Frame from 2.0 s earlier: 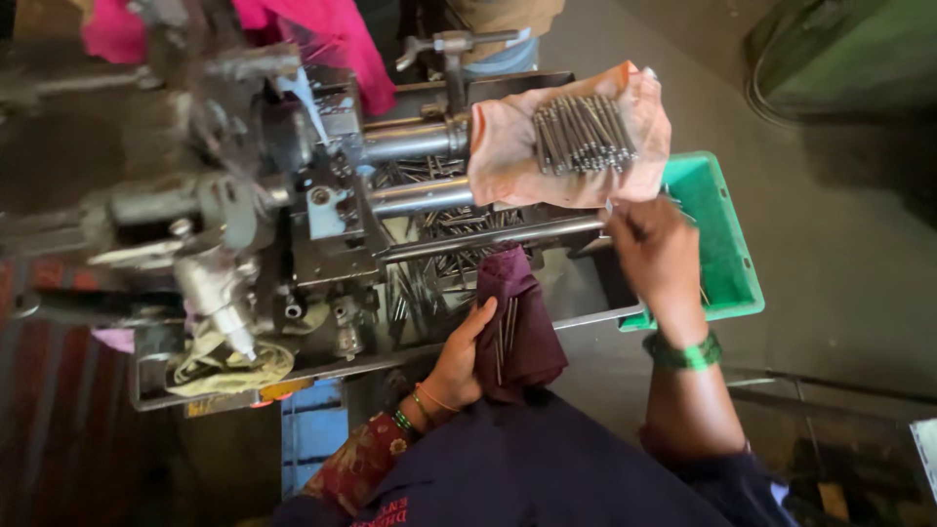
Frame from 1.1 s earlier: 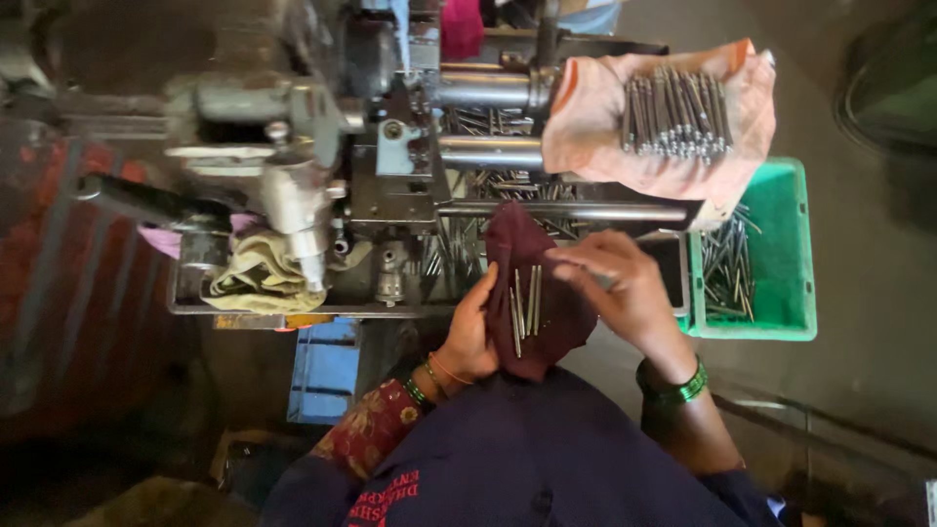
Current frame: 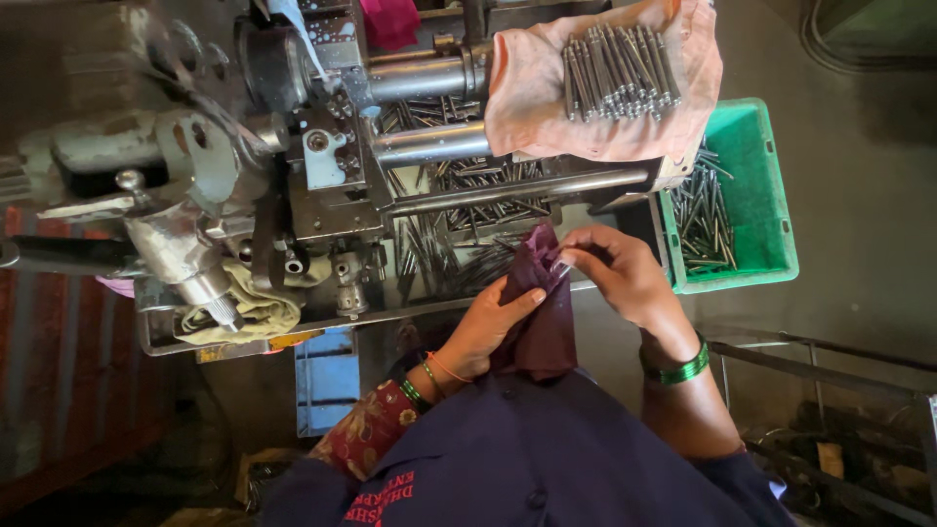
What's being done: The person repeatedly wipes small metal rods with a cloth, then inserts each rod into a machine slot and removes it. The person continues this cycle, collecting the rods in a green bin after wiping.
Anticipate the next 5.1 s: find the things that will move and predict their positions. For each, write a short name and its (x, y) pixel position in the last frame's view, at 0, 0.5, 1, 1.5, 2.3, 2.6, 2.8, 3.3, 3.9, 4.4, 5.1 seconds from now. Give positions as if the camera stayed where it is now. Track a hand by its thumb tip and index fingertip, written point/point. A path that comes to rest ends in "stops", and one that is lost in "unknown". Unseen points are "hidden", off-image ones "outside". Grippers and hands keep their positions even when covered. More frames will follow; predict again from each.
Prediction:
maroon cloth: (539, 307) (532, 309) (530, 273) (501, 253) (549, 371) (559, 286) (550, 264) (495, 271) (557, 359) (540, 334) (505, 281)
small steel rod: (558, 268) (553, 263) (555, 239) hidden hidden hidden hidden hidden hidden hidden hidden
small steel rod: hidden hidden hidden hidden (526, 397) (544, 320) (557, 299) (648, 288) hidden hidden hidden
small steel rod: hidden hidden hidden hidden (531, 428) (545, 344) (553, 315) (556, 344) (559, 381) (558, 366) (560, 332)
left hand: (538, 293)/(544, 277) (530, 296)/(535, 280) (524, 261)/(532, 245) (472, 236)/(498, 214) (449, 352)/(544, 332) (473, 283)/(557, 259) (489, 264)/(551, 246) (428, 266)/(469, 228) (474, 369)/(532, 312) (474, 346)/(541, 299) (452, 279)/(504, 240)
right hand: (568, 257)/(564, 252) (567, 276)/(562, 250) (568, 225)/(567, 216) outside (595, 488)/(597, 473) (584, 395)/(599, 375) (584, 362)/(601, 348) (704, 328)/(728, 319) (801, 155)/(836, 128) (611, 416)/(619, 391) (572, 355)/(589, 346)

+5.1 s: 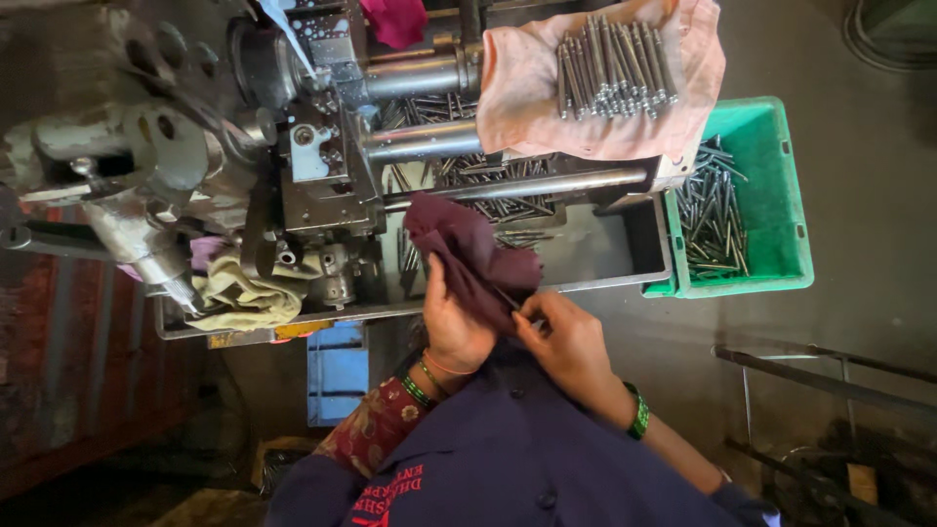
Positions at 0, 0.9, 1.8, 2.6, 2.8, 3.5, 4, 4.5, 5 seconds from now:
maroon cloth: (468, 261) (541, 288) (848, 299) (852, 129) (757, 84) (362, 104) (247, 144) (240, 133) (166, 113)
small steel rod: (508, 300) (568, 315) (893, 333) (920, 202) (905, 128) outside outside outside outside
left hand: (431, 257)/(469, 232) (495, 284)/(531, 253) (835, 289)/(846, 272) (827, 105)/(843, 108) (718, 64)/(733, 67) (314, 126)/(341, 116) (198, 178)/(217, 167) (202, 180)/(214, 164) (97, 131)/(121, 104)
right hand: (516, 317)/(529, 311) (601, 345)/(607, 334) outside outside outside outside outside outside outside

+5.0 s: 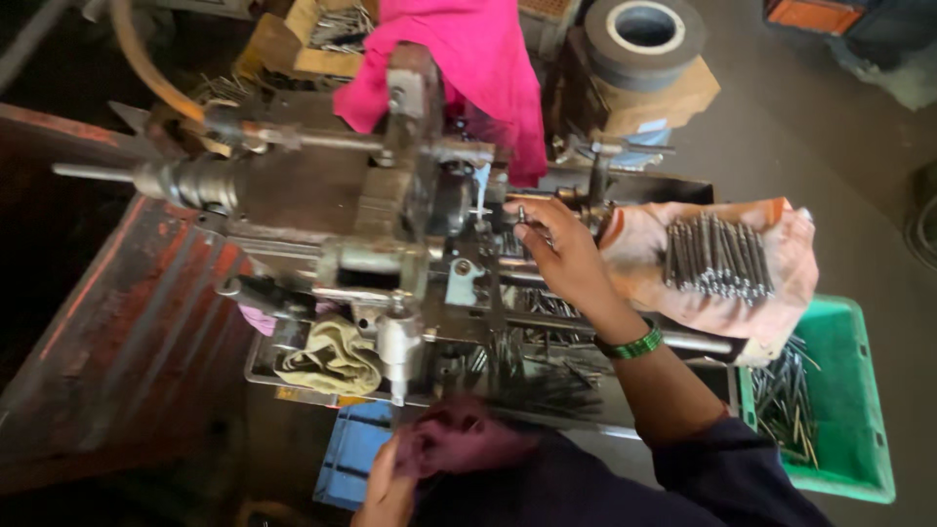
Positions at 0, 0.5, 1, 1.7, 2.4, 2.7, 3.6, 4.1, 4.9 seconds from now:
maroon cloth: (461, 439) (332, 437) (330, 385) (356, 358) (449, 329) (521, 337) (557, 351) (565, 343) (588, 305)
small steel rod: (523, 220) (455, 224) (470, 191) hidden hidden (614, 210) stops
left hand: (417, 449)/(428, 419) (267, 445)/(262, 411) (270, 375)/(261, 350) (306, 338)/(298, 319) (442, 304)/(436, 286) (536, 316)/(530, 298) (575, 330)/(566, 314) (583, 320)/(574, 304) (591, 293)/(582, 279)
right hand: (520, 231)/(514, 209) (457, 223)/(472, 227) (491, 192)/(497, 196) (611, 193)/(622, 195) (697, 280)/(728, 253) (779, 331)/(808, 305) (907, 319)/(925, 291) (913, 325)/(925, 282) (751, 282)/(765, 272)

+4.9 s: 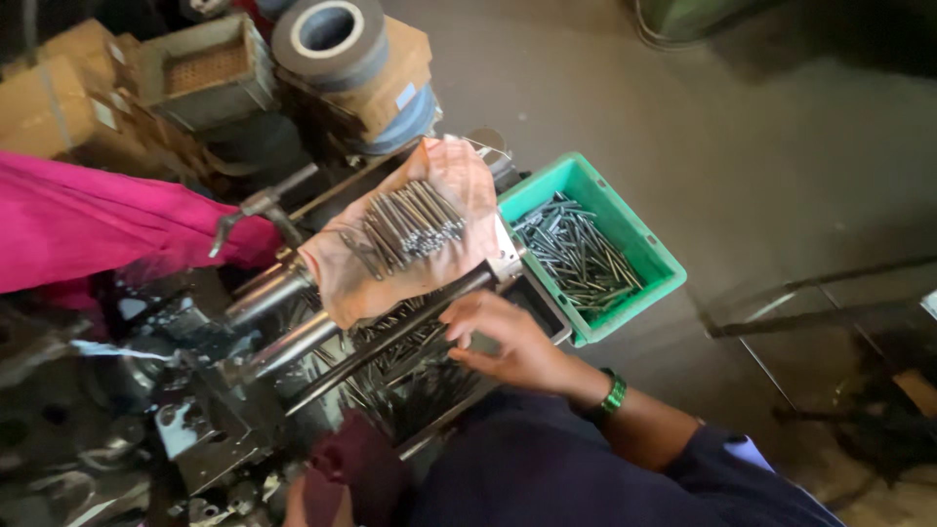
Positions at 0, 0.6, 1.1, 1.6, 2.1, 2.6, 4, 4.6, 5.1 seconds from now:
maroon cloth: (356, 468) (396, 427) (393, 440) (402, 438) (409, 428) (462, 380) (443, 370) (357, 379) (335, 383)
handful of steel rods: hidden hidden hidden hidden (593, 198) hidden (457, 353) hidden hidden
left hand: (347, 453)/(329, 439) (360, 451)/(339, 437) (347, 469)/(341, 448) (352, 449)/(342, 433) (354, 435)/(356, 420) (395, 430)/(426, 367) (421, 374)/(438, 344) (375, 375)/(366, 366) (329, 375)/(330, 355)
right hand: (457, 356)/(455, 338) (608, 238)/(602, 223) (564, 228)/(580, 204) (573, 223)/(581, 201) (580, 213)/(572, 210) (565, 238)/(562, 234) (448, 362)/(426, 322) (412, 396)/(361, 389) (367, 406)/(354, 407)

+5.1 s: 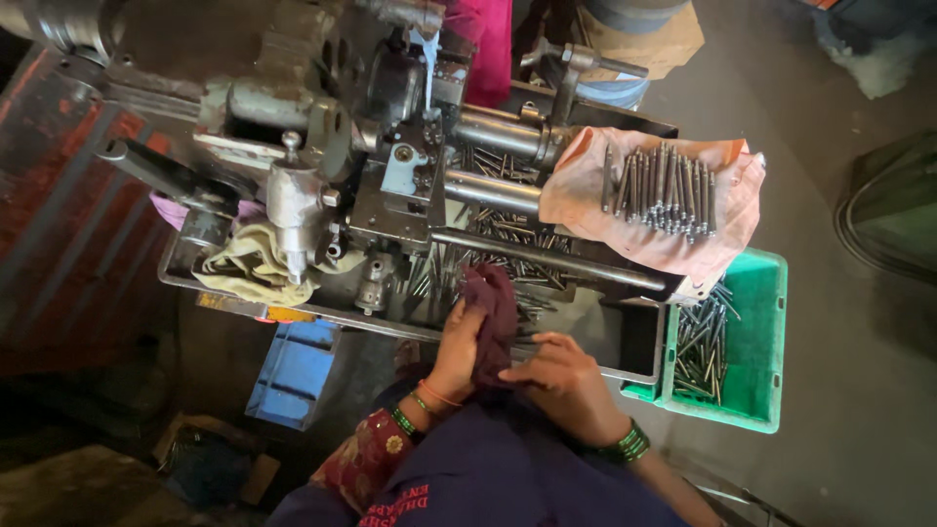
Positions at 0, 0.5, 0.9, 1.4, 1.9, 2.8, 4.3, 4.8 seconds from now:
maroon cloth: (490, 322) (402, 326) (274, 305) (210, 223) (182, 189) (223, 159) (229, 145) (225, 174)
small steel rod: (608, 177) (594, 161) (572, 120) (415, 72) (394, 56) (405, 27) hidden hidden
left hand: (482, 304)/(493, 285) (388, 307)/(396, 291) (257, 293)/(266, 283) (211, 209)/(212, 207) (186, 169)/(175, 158) (224, 137)/(208, 117) (244, 136)/(249, 121) (233, 159)/(224, 145)
right hand: (515, 380)/(507, 371) (586, 160)/(595, 145) (558, 133)/(565, 115) (405, 77)/(397, 81) (388, 56)/(385, 57) (431, 19)/(417, 11) (398, 25)/(389, 3) (397, 37)/(385, 16)

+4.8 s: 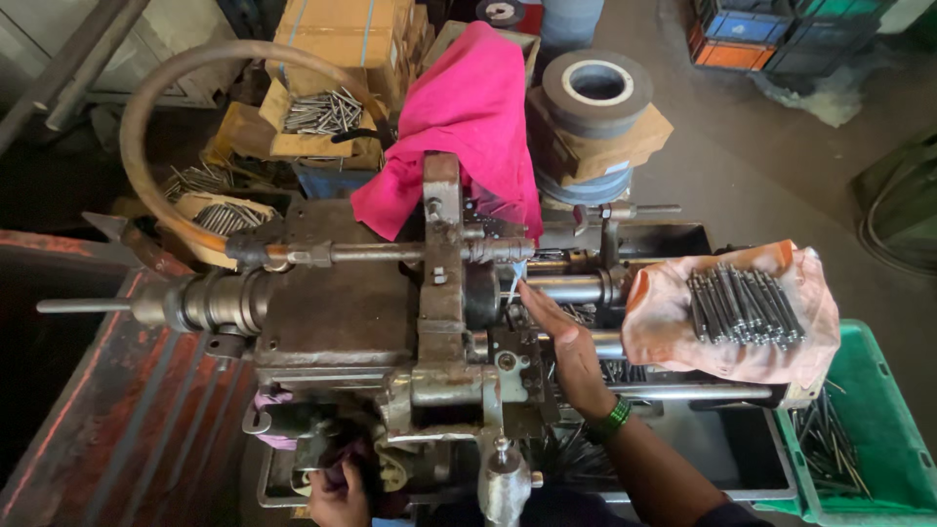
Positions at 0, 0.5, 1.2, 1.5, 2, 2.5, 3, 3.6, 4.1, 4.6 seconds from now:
maroon cloth: (340, 471) (353, 471) (350, 487) (381, 505) outside outside outside outside outside outside
left hand: (346, 449)/(332, 434) (350, 450)/(336, 439) (355, 466)/(345, 451) (370, 490)/(359, 477) outside/(580, 512) (740, 497)/(766, 493) outside/(849, 526) outside outside (794, 504)/(860, 509)
right hand: (568, 330)/(522, 289) (566, 332)/(523, 288) (582, 358)/(538, 309) (606, 374)/(552, 321) (756, 475)/(709, 429) outside/(866, 519) outside outside outside outside/(908, 523)

